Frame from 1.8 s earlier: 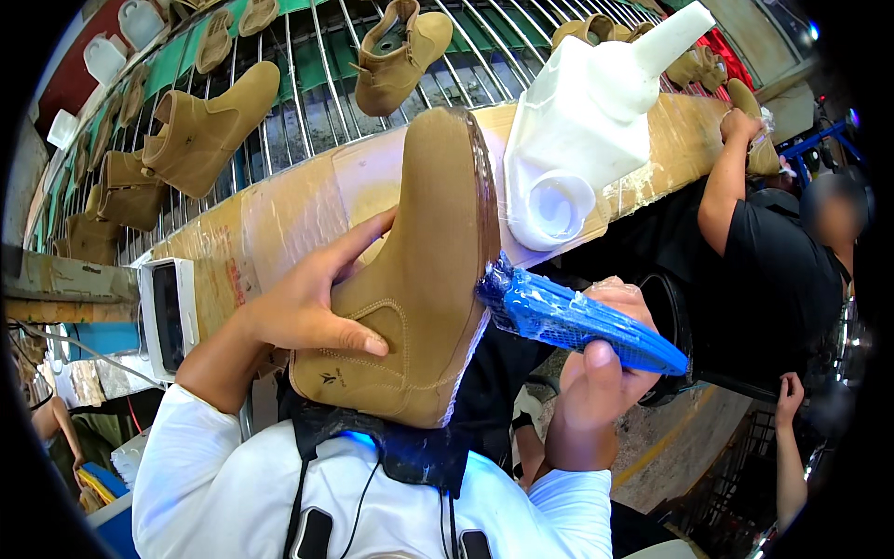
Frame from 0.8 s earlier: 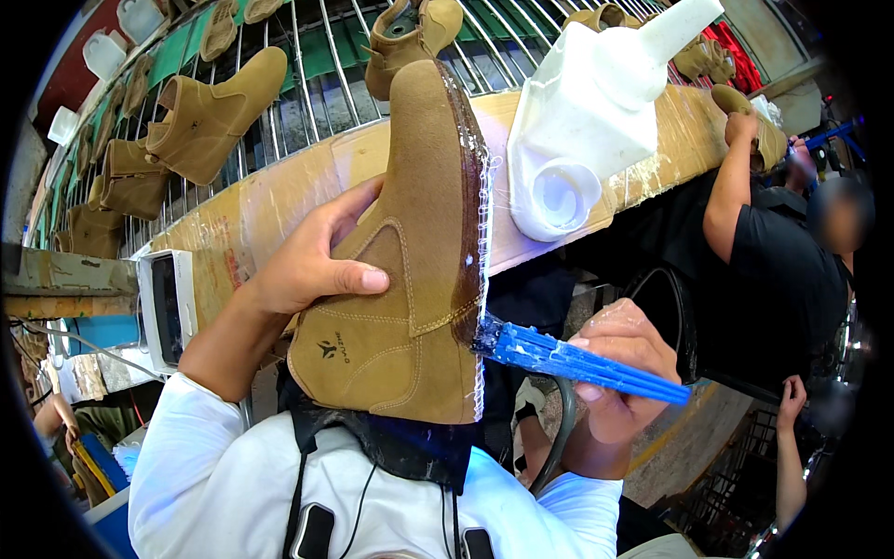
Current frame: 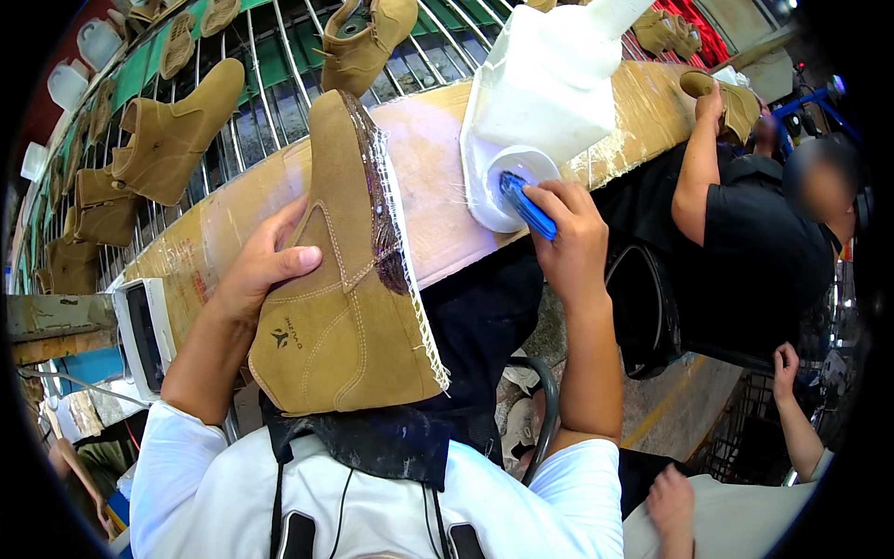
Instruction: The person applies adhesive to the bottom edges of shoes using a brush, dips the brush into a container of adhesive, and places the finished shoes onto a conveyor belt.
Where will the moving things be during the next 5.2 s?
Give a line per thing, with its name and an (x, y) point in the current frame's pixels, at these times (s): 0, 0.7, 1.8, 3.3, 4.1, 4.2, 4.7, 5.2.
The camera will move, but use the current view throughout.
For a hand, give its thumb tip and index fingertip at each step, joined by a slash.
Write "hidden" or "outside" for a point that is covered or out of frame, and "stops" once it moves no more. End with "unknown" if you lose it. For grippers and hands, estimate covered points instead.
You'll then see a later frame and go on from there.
blue adhesive brush: (528, 205) (515, 288) (554, 362) (503, 318) (655, 239) (657, 230) (654, 259) (652, 282)
tan suede boot: (346, 279) (344, 275) (319, 288) (250, 285) (481, 11) (483, 7) outside outside
tan suede boot: (170, 140) (170, 140) (170, 140) (170, 140) (170, 140) (170, 140) (209, 106) (172, 136)
left hand: (319, 257)/(338, 197) (318, 241)/(341, 194) (289, 209)/(356, 197) (257, 226)/(286, 184) (488, 27)/(483, 19) (490, 22)/(482, 17) (249, 117)/(241, 96) (214, 147)/(200, 79)
right hand: (537, 208)/(537, 192) (519, 305)/(515, 277) (547, 395)/(574, 351) (508, 345)/(507, 320) (673, 256)/(671, 237) (674, 247)/(671, 227) (672, 283)/(668, 250) (678, 305)/(662, 284)

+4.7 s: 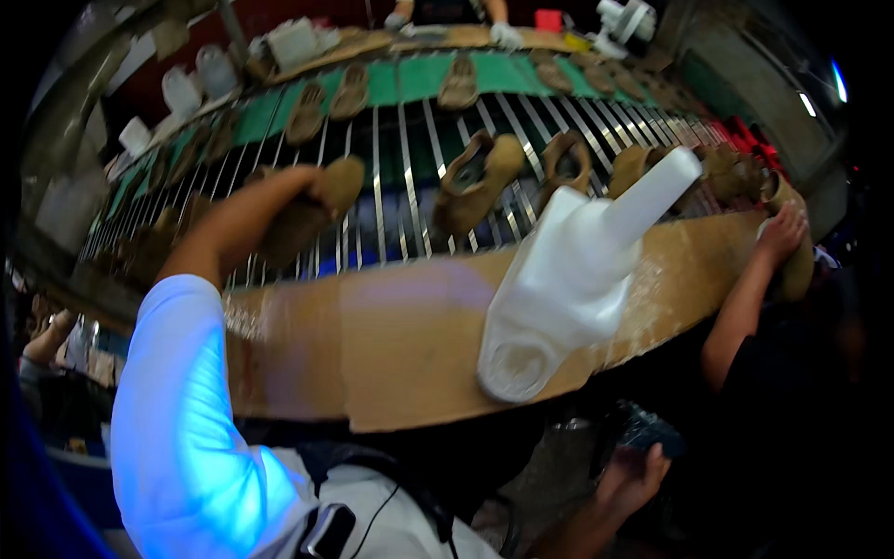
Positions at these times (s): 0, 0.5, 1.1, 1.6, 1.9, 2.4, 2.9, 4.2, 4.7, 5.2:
blue adhesive brush: (647, 430) (632, 453) (586, 432) (488, 390) (500, 403) (567, 418) (561, 412) (537, 409) (545, 421) (535, 368)
tan suede boot: (304, 210) (268, 239) (259, 389) (280, 348) (272, 367) (279, 460) (323, 452) (324, 464) (298, 470) (287, 454)
left hand: (337, 225)/(334, 199) (302, 246)/(300, 182) (338, 358)/(300, 257) (350, 369)/(336, 275) (352, 375)/(335, 290) (348, 406)/(334, 351) (336, 393)/(326, 350) (331, 393)/(329, 350) (327, 401)/(321, 359) (326, 410)/(320, 374)
right hand: (656, 454)/(665, 422) (652, 475)/(641, 456) (572, 433)/(588, 425) (491, 398)/(494, 387) (504, 412)/(513, 403) (562, 422)/(576, 410) (561, 412)/(568, 403) (531, 412)/(539, 393) (537, 422)/(554, 408) (519, 367)/(543, 368)

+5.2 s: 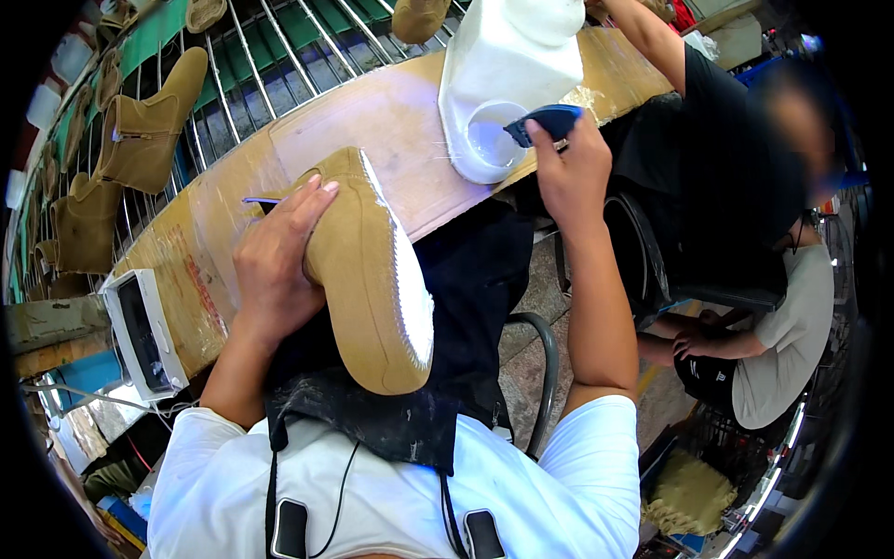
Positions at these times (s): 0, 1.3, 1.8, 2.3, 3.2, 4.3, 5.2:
blue adhesive brush: (545, 124) (545, 146) (426, 163) (432, 183) (451, 212) (507, 313) (558, 273)
tan suede boot: (363, 268) (351, 274) (346, 276) (348, 277) (352, 277) (367, 265) (391, 248)
left hand: (342, 251)/(333, 188) (336, 259)/(332, 205) (339, 272)/(339, 228) (339, 277)/(343, 232) (342, 271)/(340, 227) (329, 256)/(362, 202) (348, 238)/(363, 164)
right hand: (531, 126)/(551, 124) (549, 137)/(546, 141) (437, 149)/(431, 154) (440, 177)/(437, 174) (456, 215)/(454, 198) (517, 342)/(501, 288) (601, 299)/(563, 253)

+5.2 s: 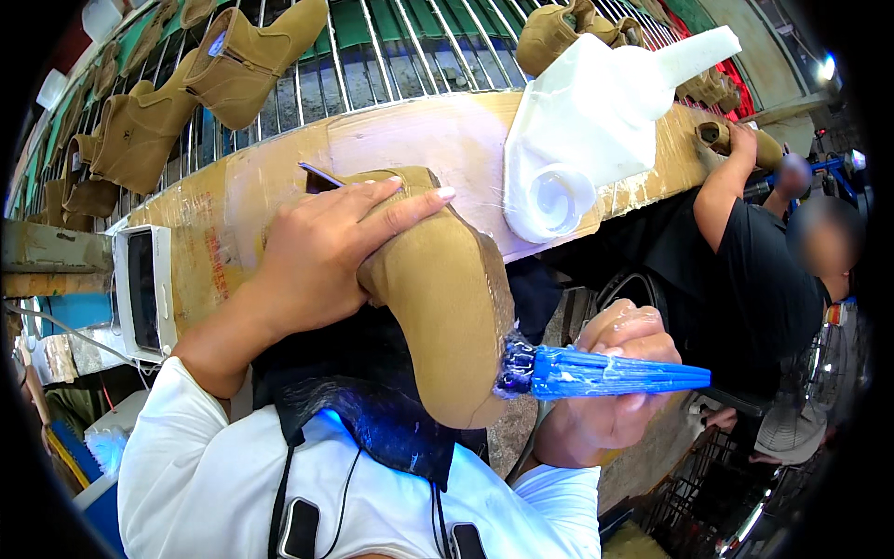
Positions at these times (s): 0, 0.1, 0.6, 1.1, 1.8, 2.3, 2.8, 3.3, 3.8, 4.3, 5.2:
blue adhesive brush: (601, 373) (614, 371) (655, 328) (665, 273) (565, 243) (571, 220) (570, 304) (548, 348) (561, 363) (553, 325) (577, 232)
tan suede boot: (433, 291) (443, 285) (465, 231) (438, 172) (380, 285) (385, 294) (394, 269) (396, 266) (385, 275) (390, 274) (366, 262)
left hand: (390, 266)/(428, 200) (398, 266)/(438, 193) (409, 246)/(451, 141) (383, 208)/(423, 111) (360, 330)/(368, 217) (362, 357)/(379, 226) (372, 328)/(383, 193) (377, 292)/(397, 177) (364, 269)/(388, 184) (374, 272)/(391, 189) (345, 219)/(362, 173)
right hand: (634, 409)/(608, 353) (646, 412)/(629, 349) (649, 363)/(671, 317) (668, 285)/(668, 264) (583, 238)/(573, 233) (595, 225)/(593, 201) (587, 341)/(575, 289) (539, 372)/(559, 337) (552, 390)/(559, 340) (534, 342)/(559, 301) (573, 239)/(584, 225)

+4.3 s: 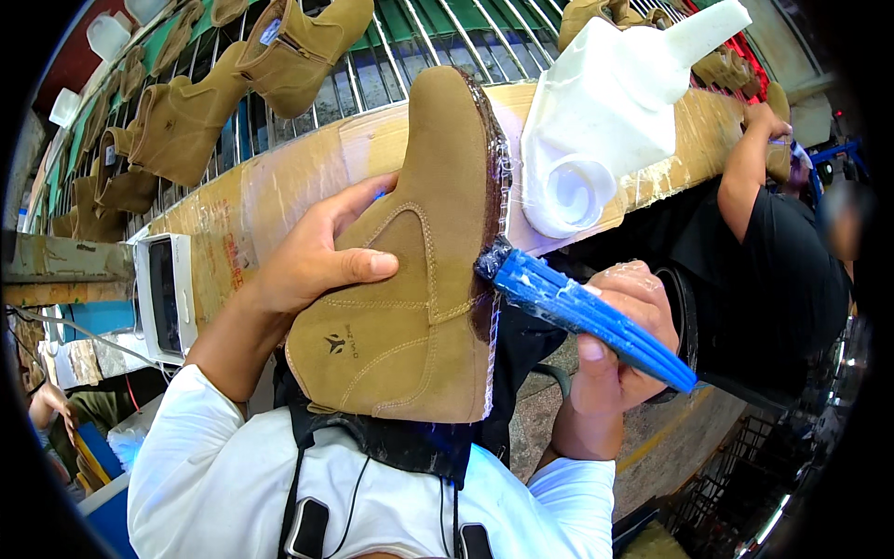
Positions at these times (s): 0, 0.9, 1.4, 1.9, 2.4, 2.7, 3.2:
blue adhesive brush: (584, 314) (599, 226) (578, 277) (607, 353) (608, 363) (600, 345) (588, 290)
tan suede boot: (416, 268) (385, 260) (400, 257) (397, 254) (395, 266) (380, 265) (352, 266)
left hand: (401, 265)/(416, 185) (370, 214)/(386, 170) (390, 207)/(401, 170) (372, 173)/(405, 161) (352, 168)/(404, 173) (352, 172)/(427, 171) (540, 272)/(563, 146)
right hand: (565, 333)/(589, 290) (600, 231)/(610, 216) (590, 284)/(588, 255) (609, 371)/(619, 322) (617, 400)/(652, 343) (609, 390)/(654, 340) (622, 349)/(642, 293)

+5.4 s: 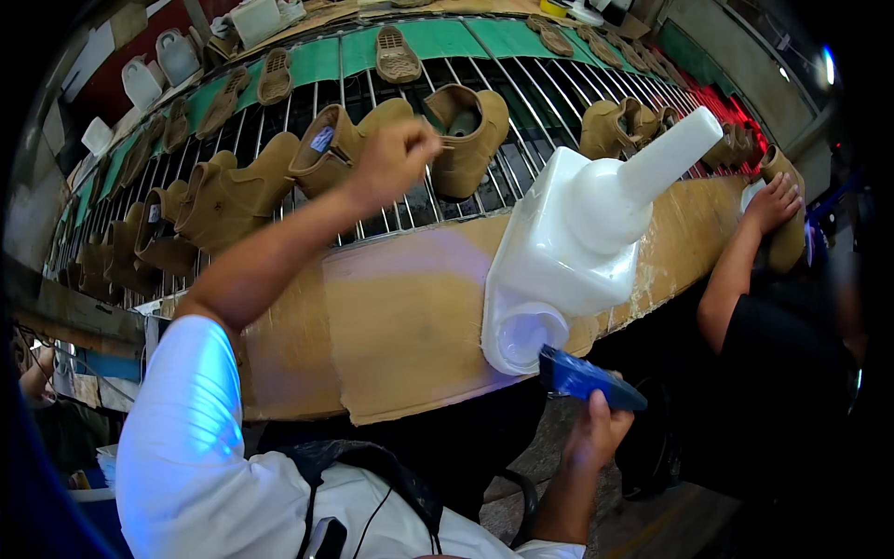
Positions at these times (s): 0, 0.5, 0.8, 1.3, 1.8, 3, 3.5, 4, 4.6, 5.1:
blue adhesive brush: (590, 380) (566, 340) stops
left hand: (437, 143)/(431, 152) (415, 267)/(406, 271) (413, 269)/(397, 279) (411, 271)/(402, 273) (408, 272)/(398, 277) (404, 275)/(391, 282) (402, 285)/(403, 267) (401, 293)/(401, 281) (396, 290)/(397, 280) (390, 290)/(391, 282)
right hand: (595, 393)/(600, 378) (636, 347)/(628, 375) (563, 359)/(566, 359) (522, 360)/(541, 354) stops

